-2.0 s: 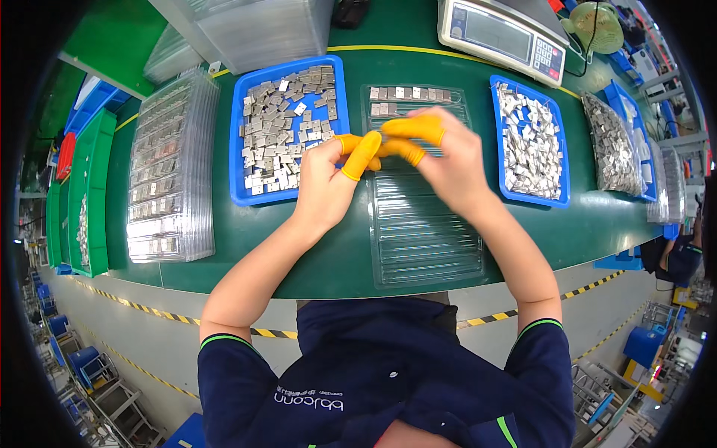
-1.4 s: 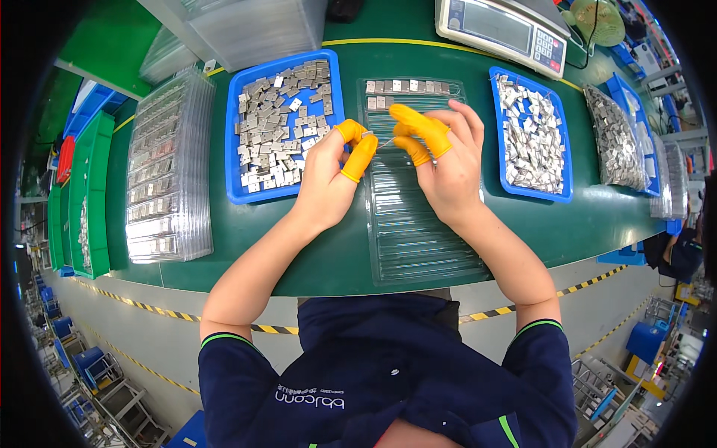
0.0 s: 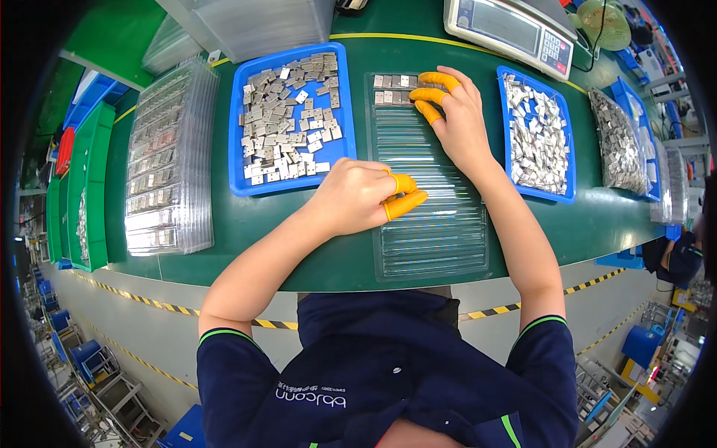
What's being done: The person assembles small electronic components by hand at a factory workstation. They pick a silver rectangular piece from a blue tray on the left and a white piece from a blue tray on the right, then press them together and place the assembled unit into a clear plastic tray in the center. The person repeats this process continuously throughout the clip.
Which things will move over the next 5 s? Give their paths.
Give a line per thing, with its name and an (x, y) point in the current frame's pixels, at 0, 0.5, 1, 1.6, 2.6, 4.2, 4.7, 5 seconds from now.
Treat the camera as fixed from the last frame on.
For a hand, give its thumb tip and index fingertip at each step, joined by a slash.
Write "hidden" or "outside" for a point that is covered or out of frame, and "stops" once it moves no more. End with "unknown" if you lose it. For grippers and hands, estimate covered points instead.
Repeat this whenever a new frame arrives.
silver rectangular metal piece: hidden hidden (312, 85) (373, 113) (399, 139) (415, 99) stops
small white insert: hidden hidden (514, 102) (459, 86) (408, 137) hidden hidden hidden
left hand: (407, 198)/(403, 188) (304, 104)/(291, 88) (311, 90)/(306, 78) (362, 118)/(361, 105) (386, 152)/(382, 133) (400, 176)/(407, 165) (306, 102)/(295, 86) (308, 107)/(296, 97)
right hand: (425, 106)/(422, 94) (513, 112)/(521, 96) (520, 108)/(526, 101) (462, 99)/(463, 75) (415, 143)/(407, 129) (431, 106)/(429, 94) (517, 101)/(520, 86) (515, 114)/(520, 107)

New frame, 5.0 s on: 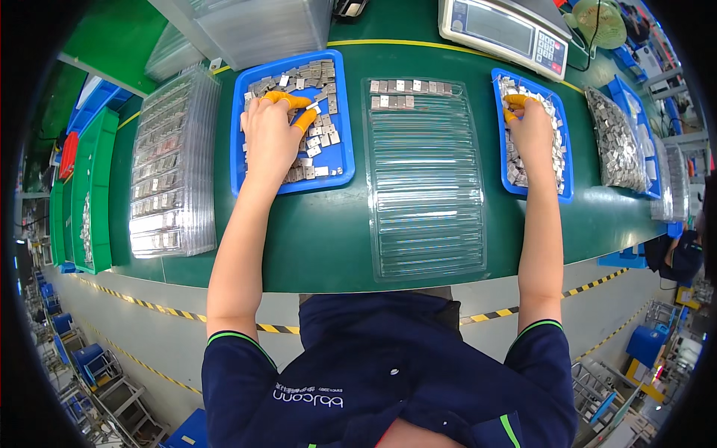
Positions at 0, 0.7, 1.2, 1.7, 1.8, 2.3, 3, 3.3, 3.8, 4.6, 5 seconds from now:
silver rectangular metal piece: (313, 106) (367, 114) (391, 134) (391, 136) (392, 140) (400, 149) (399, 141) (426, 87) (415, 102) stops
small white insert: (505, 105) (463, 94) (412, 126) (402, 139) (402, 142) (406, 150) hidden hidden hidden hidden hidden
left hand: (308, 113)/(296, 103) (355, 117)/(359, 100) (378, 143)/(379, 123) (382, 149)/(380, 130) (382, 149)/(380, 129) (385, 158)/(384, 140) (386, 154)/(385, 134) (392, 154)/(391, 131) (400, 183)/(409, 168) (309, 114)/(300, 100) (313, 118)/(309, 107)
right hand: (512, 116)/(518, 108) (473, 100)/(472, 85) (420, 137)/(416, 119) (413, 148)/(412, 130) (412, 151)/(410, 134) (416, 159)/(413, 139) (407, 154)/(401, 136) (436, 102)/(435, 90) (431, 111)/(428, 102) (517, 117)/(521, 99) (517, 116)/(521, 110)

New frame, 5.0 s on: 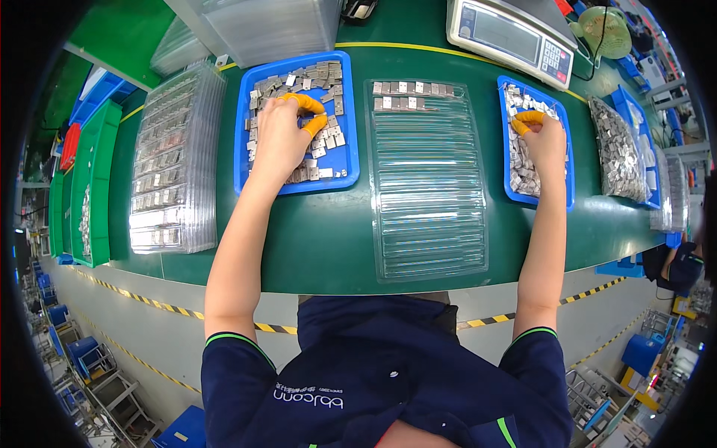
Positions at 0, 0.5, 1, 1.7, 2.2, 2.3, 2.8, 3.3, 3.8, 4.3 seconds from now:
silver rectangular metal piece: (324, 114) (360, 106) (399, 145) (397, 142) (402, 139) (405, 142) (411, 169) (431, 105) stops
small white insert: (513, 119) (528, 91) (444, 123) (401, 146) (412, 137) (410, 140) hidden hidden hidden hidden
left hand: (318, 119)/(314, 108) (352, 114)/(354, 100) (391, 154)/(391, 136) (394, 153)/(386, 134) (395, 152)/(391, 133) (394, 153)/(393, 135) (398, 172)/(401, 157) (426, 213)/(437, 181) (426, 215)/(439, 191) (321, 125)/(313, 109)
right hand: (519, 123)/(524, 118) (532, 99)/(528, 91) (452, 126)/(444, 111) (410, 164)/(410, 140) (426, 146)/(425, 130) (422, 149)/(420, 134) (416, 172)/(410, 157) (445, 109)/(446, 101) (443, 108)/(445, 98) (511, 125)/(515, 116)

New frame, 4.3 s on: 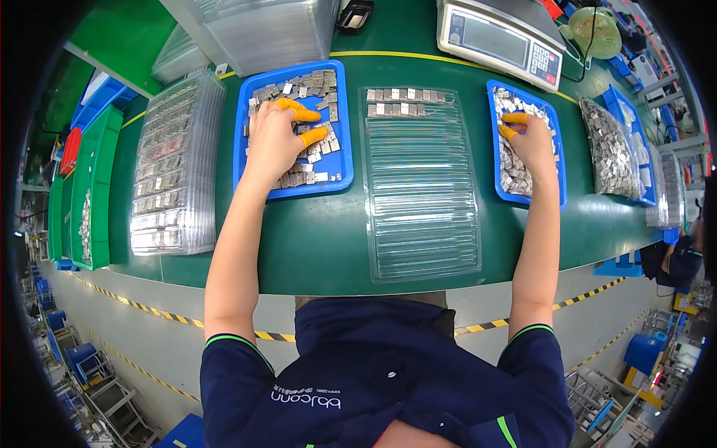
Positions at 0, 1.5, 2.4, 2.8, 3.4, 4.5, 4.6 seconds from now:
silver rectangular metal piece: hidden (364, 120) (388, 141) (396, 164) (397, 145) (374, 133) (375, 135)
small white insert: hidden (429, 130) (396, 144) (402, 167) hidden hidden hidden
left hand: (317, 131)/(310, 116) (354, 121)/(356, 105) (377, 152)/(377, 135) (381, 171)/(385, 154) (386, 155)/(388, 142) (375, 147)/(379, 149) (376, 148)/(380, 151)
right hand: (503, 128)/(507, 119) (436, 131)/(437, 118) (404, 154)/(405, 132) (401, 175)/(396, 153) (405, 156)/(404, 142) (425, 140)/(427, 123) (410, 156)/(412, 138)

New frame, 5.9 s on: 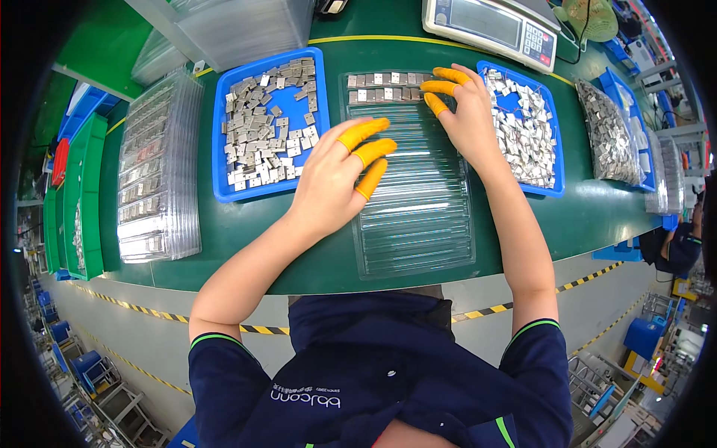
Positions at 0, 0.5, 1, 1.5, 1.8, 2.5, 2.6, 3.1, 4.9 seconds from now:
silver rectangular metal piece: hidden hidden hidden hidden hidden hidden hidden (281, 111) (397, 107)
small white insert: hidden hidden hidden hidden hidden (514, 82) (516, 77) (508, 81) (406, 114)
left hand: (379, 168)/(390, 145) (377, 166)/(389, 143) (372, 200)/(365, 141) outside outside (265, 111)/(262, 91) (271, 107)/(267, 94) (278, 114)/(271, 103) (392, 117)/(393, 109)
right hand: (433, 99)/(428, 88) (434, 111)/(420, 95) (465, 92)/(460, 72) (509, 103)/(507, 89) (493, 103)/(499, 93) (521, 83)/(524, 70) (518, 82)/(525, 71) (513, 89)/(514, 78) (414, 129)/(411, 114)

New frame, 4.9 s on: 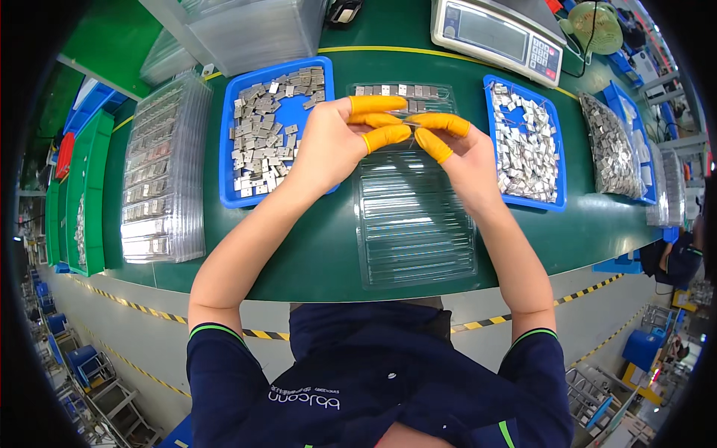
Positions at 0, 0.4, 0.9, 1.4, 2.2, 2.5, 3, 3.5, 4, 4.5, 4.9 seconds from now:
silver rectangular metal piece: (406, 121) (404, 123) (402, 121) (442, 117) (432, 120) stops
left hand: (400, 131)/(401, 122) (400, 136)/(396, 138) (404, 138)/(398, 128) (435, 238)/(450, 191) (432, 243)/(448, 198) (434, 242)/(452, 196) (425, 214)/(434, 173) (291, 129)/(291, 114) (300, 125)/(302, 111) (308, 125)/(313, 113) (325, 109)/(330, 96)
right hand: (421, 142)/(419, 128) (423, 147)/(425, 122) (425, 138)/(426, 122) (458, 123)/(458, 112) (451, 130)/(448, 120) (502, 104)/(500, 94) (500, 120)/(504, 111) (517, 108)/(523, 103) (519, 103)/(520, 94) (521, 100)/(518, 89) (519, 100)/(515, 88)

